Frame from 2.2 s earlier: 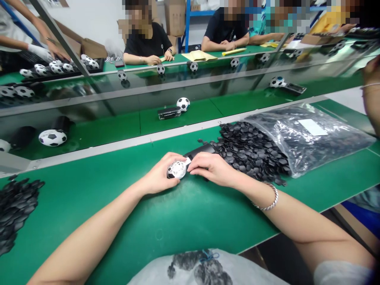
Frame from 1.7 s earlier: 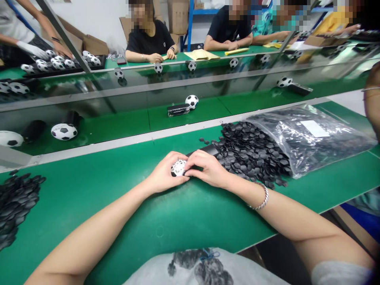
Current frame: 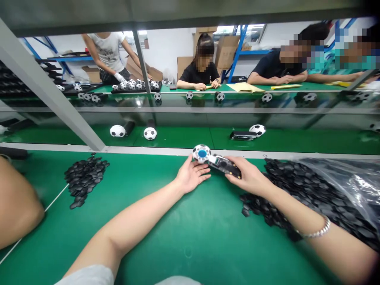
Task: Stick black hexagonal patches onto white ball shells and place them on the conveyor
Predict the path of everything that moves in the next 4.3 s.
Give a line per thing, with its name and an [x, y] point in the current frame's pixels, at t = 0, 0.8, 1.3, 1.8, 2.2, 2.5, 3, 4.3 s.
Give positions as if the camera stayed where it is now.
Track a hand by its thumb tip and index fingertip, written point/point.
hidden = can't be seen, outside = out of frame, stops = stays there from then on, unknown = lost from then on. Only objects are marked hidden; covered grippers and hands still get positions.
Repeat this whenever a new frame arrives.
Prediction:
soccer ball toy with black handle: [213, 160] [274, 131] stops
soccer ball toy with black handle: [121, 130] [121, 130] [121, 130] [151, 128] [172, 128] [221, 162] [235, 185] [237, 185]
black patch: hidden hidden hidden hidden hidden [241, 199] [242, 195] [239, 192]
left hand: [193, 155]/[204, 162] [209, 164]/[211, 164] [161, 138]/[142, 128] [153, 132]/[141, 124] [166, 124]/[163, 119] [208, 165]/[201, 154] [213, 195]/[215, 181] [215, 194]/[222, 172]
right hand: [227, 173]/[223, 158] [238, 191]/[236, 172] [254, 193]/[250, 187] [245, 200]/[240, 196] [244, 200]/[239, 196] [244, 201]/[239, 198] [242, 200]/[241, 198] [248, 197]/[241, 198]

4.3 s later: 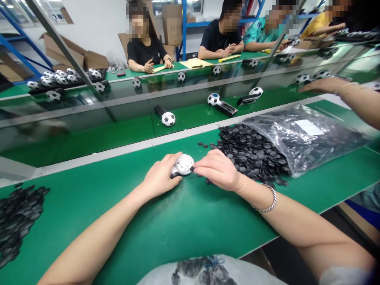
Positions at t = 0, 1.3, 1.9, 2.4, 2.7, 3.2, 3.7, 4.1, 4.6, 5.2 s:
black patch: [192, 169] [185, 172] [184, 174] [173, 171] [173, 171] hidden hidden hidden hidden hidden
left hand: [179, 177]/[182, 153] [185, 175]/[184, 155] [177, 174]/[184, 156] [165, 166]/[185, 157] [172, 173]/[185, 155] [186, 182]/[184, 155] [188, 179]/[185, 156] stops
right hand: [200, 171]/[195, 173] [187, 174]/[185, 156] [203, 147]/[201, 143] [202, 152]/[199, 153] [189, 174]/[186, 175] [183, 178]/[187, 178] [181, 179]/[182, 160] [182, 179]/[181, 159] [186, 177]/[187, 177] [182, 177]/[182, 157]

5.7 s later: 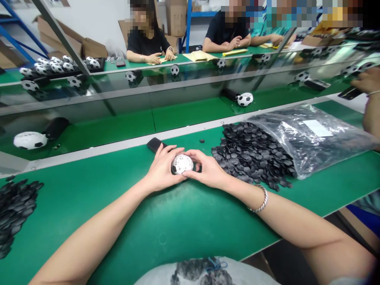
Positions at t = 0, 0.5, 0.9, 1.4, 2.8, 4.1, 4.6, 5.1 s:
soccer ball toy with black handle: [181, 164] [180, 164] [174, 163] [174, 166] [180, 163] [179, 168] [167, 156] [163, 110]
left hand: [187, 176]/[185, 151] [185, 175]/[185, 152] [176, 175]/[184, 159] [184, 176]/[188, 159] [181, 177]/[184, 155] [184, 175]/[186, 159] [155, 138]/[167, 143] [166, 143]/[168, 143]
right hand: [183, 175]/[183, 155] [201, 141]/[200, 142] [195, 149]/[192, 150] [183, 172]/[185, 171] [194, 167]/[192, 166] [183, 169]/[184, 157] [193, 159]/[190, 148] [172, 115]/[178, 119]

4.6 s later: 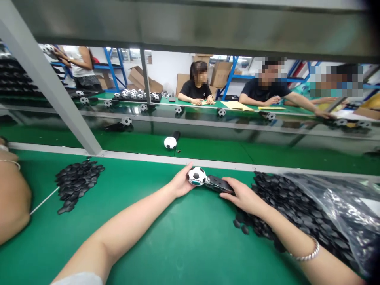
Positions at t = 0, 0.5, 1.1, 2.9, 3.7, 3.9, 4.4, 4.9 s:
soccer ball toy with black handle: [207, 180] [204, 142] [307, 163] stops
soccer ball toy with black handle: [171, 141] [171, 141] [171, 141] [215, 146] [200, 233] [189, 217] [214, 195] [212, 195]
left hand: [194, 162]/[201, 169] [202, 169]/[202, 170] [210, 181]/[208, 176] [217, 152]/[214, 141] [221, 250]/[201, 198] [215, 236]/[196, 177] [214, 205]/[210, 179] [207, 205]/[207, 178]
right hand: [222, 193]/[220, 181] [209, 148]/[211, 151] [257, 267]/[245, 248] [322, 283]/[313, 268] outside/[205, 242] [226, 280]/[217, 223] [240, 199]/[236, 187] [241, 214]/[237, 207]

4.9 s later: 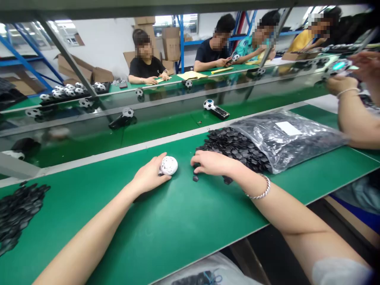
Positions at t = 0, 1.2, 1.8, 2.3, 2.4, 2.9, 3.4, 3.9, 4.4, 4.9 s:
soccer ball toy with black handle: [167, 166] [173, 166] [172, 168] [173, 168] [174, 168] [175, 170] [172, 170] [172, 169] stops
black patch: [195, 165] [183, 163] [175, 175] [176, 173] [176, 174] [177, 176] [168, 175] [168, 173] hidden hidden
left hand: [169, 176]/[166, 153] [173, 176]/[172, 155] [181, 178]/[174, 157] [179, 175]/[174, 158] [179, 176]/[175, 158] [172, 177]/[176, 159] [160, 172]/[177, 159] [162, 171]/[175, 157] [181, 180]/[176, 157] [180, 176]/[175, 159]
right hand: [196, 171]/[194, 167] [187, 163]/[181, 163] [178, 174]/[175, 174] [177, 173]/[176, 161] [177, 173]/[177, 162] [192, 154]/[192, 152] [192, 155]/[191, 155] [185, 164]/[183, 164] [181, 172]/[179, 173] [178, 175]/[176, 161]

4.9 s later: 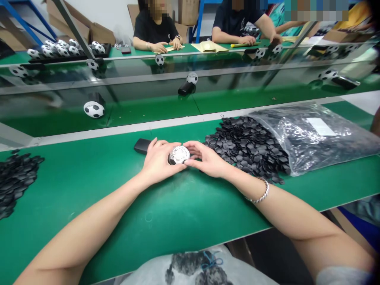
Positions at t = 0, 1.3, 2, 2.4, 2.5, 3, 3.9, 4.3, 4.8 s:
left hand: [186, 165]/[182, 146] [181, 175]/[191, 156] [181, 176]/[191, 155] [190, 176]/[191, 155] [191, 173]/[191, 156] [186, 171]/[189, 155] [175, 163]/[177, 145] [170, 168]/[181, 149] [175, 173]/[181, 156]
right hand: [185, 164]/[184, 148] [201, 160]/[200, 162] [195, 163]/[193, 163] [188, 167]/[190, 167] [188, 167]/[190, 166] [186, 170]/[184, 143] [199, 162]/[197, 165] [204, 159]/[198, 160] [194, 160]/[191, 162]

